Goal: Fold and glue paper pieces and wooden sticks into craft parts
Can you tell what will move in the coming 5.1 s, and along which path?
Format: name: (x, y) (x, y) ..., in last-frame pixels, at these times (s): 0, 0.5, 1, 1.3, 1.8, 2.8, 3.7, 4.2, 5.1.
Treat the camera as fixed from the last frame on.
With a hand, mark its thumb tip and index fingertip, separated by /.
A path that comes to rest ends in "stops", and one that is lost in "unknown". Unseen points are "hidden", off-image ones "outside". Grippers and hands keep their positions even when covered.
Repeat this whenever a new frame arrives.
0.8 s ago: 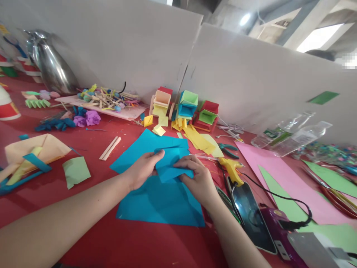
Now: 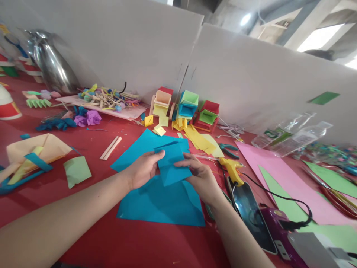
small folded blue paper: (173, 162) (171, 163) (172, 160) (175, 159) (180, 158) (182, 157) (179, 157) (181, 159) (180, 161)
left hand: (169, 150)/(174, 155) (168, 151)/(172, 157) (169, 152)/(170, 156) (170, 152)/(172, 157) (171, 153)/(166, 161) (173, 158)/(173, 168) (169, 156)/(171, 161) (171, 157)/(175, 143) (170, 167)/(178, 161)
right hand: (180, 174)/(174, 165) (172, 188)/(165, 178) (173, 177)/(169, 171) (180, 168)/(174, 164) (182, 165)/(181, 166) (184, 164)/(184, 163) (181, 168)/(181, 158) (184, 164)/(180, 163) (183, 169)/(175, 164)

